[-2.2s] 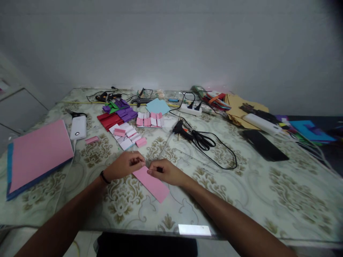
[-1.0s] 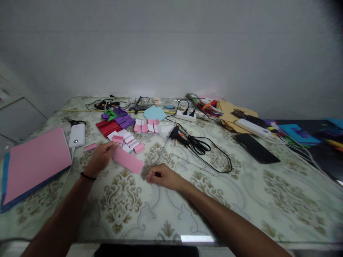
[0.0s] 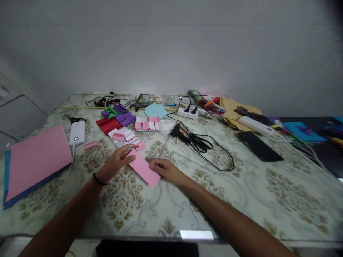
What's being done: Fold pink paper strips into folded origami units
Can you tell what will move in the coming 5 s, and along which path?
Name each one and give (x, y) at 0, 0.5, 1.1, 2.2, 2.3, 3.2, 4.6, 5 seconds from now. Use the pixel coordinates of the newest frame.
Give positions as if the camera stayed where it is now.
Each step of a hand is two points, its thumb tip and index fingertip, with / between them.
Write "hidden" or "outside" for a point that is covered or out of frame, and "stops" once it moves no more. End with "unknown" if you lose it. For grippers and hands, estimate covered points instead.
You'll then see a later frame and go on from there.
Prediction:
left hand: (137, 157)/(139, 148) (145, 173)/(146, 150) (146, 176)/(148, 152) (145, 170)/(148, 166) (145, 169)/(147, 165) (138, 160)/(140, 147) unknown

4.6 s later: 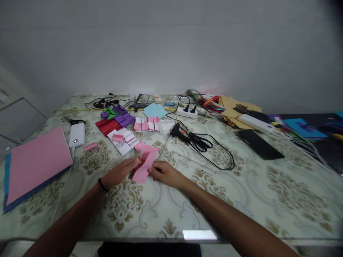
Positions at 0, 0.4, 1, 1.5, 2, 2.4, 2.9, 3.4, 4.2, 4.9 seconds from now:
folded pink paper strip: (145, 165) (145, 165) (142, 164) (144, 164) (143, 164) (142, 165) (142, 165) (140, 165) (137, 163) (141, 165)
right hand: (147, 170)/(152, 177) (147, 169)/(151, 176) (148, 168)/(148, 172) (148, 169)/(148, 174) (148, 170)/(149, 174) (148, 170)/(149, 175) (148, 170)/(151, 176) (147, 169)/(152, 176) (151, 169)/(153, 161) (149, 172)/(141, 166)

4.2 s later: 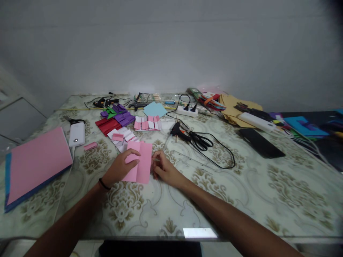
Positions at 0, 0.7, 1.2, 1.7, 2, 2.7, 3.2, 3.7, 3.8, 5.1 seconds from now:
folded pink paper strip: (138, 162) (141, 164) (144, 168) stops
left hand: (138, 159)/(140, 156) (140, 161)/(145, 156) (142, 164)/(147, 159) (142, 163)/(146, 160) (141, 163)/(146, 160) (142, 164)/(147, 161) (141, 163)/(146, 160) (142, 165)/(147, 162) (142, 165)/(147, 163) (143, 168)/(148, 168)
right hand: (151, 168)/(153, 160) (149, 171)/(141, 165) (148, 175)/(143, 173) stops

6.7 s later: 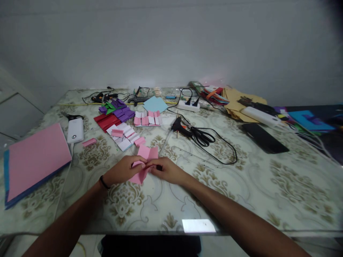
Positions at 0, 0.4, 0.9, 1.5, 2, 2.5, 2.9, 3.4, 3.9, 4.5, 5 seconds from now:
folded pink paper strip: (143, 166) (143, 166) (143, 166) (143, 166) (143, 166) (143, 164) (144, 163) (144, 160) (145, 161) (149, 160) (147, 163)
left hand: (143, 165)/(149, 165) (143, 165)/(149, 164) (143, 165)/(148, 165) (143, 165)/(149, 165) (143, 165)/(149, 165) (143, 164)/(148, 162) (140, 164)/(147, 157) (141, 163)/(148, 153) (142, 165)/(151, 154) (148, 172)/(157, 162) (146, 167)/(150, 159)
right hand: (148, 170)/(144, 169) (149, 170)/(144, 169) (148, 170)/(144, 169) (148, 169)/(144, 169) (148, 169)/(144, 169) (150, 169)/(143, 166) (150, 166)/(147, 146) (149, 166)/(156, 137) (147, 169)/(149, 166) (148, 167)/(149, 167) (147, 167)/(148, 169)

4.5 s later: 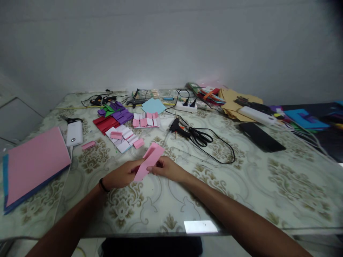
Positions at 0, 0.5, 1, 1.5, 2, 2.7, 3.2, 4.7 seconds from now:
folded pink paper strip: (148, 162) (146, 165) (144, 167) (144, 169) stops
left hand: (147, 173)/(156, 163) (146, 168)/(149, 160) (144, 168)/(145, 168) (145, 168)/(147, 170) (145, 167)/(143, 171) (145, 168)/(143, 172) (145, 169)/(142, 173) (145, 170)/(139, 176)
right hand: (147, 169)/(149, 169) (147, 169)/(148, 170) (147, 168)/(152, 174) (147, 166)/(154, 175) (146, 170)/(155, 175) (146, 170)/(153, 174) stops

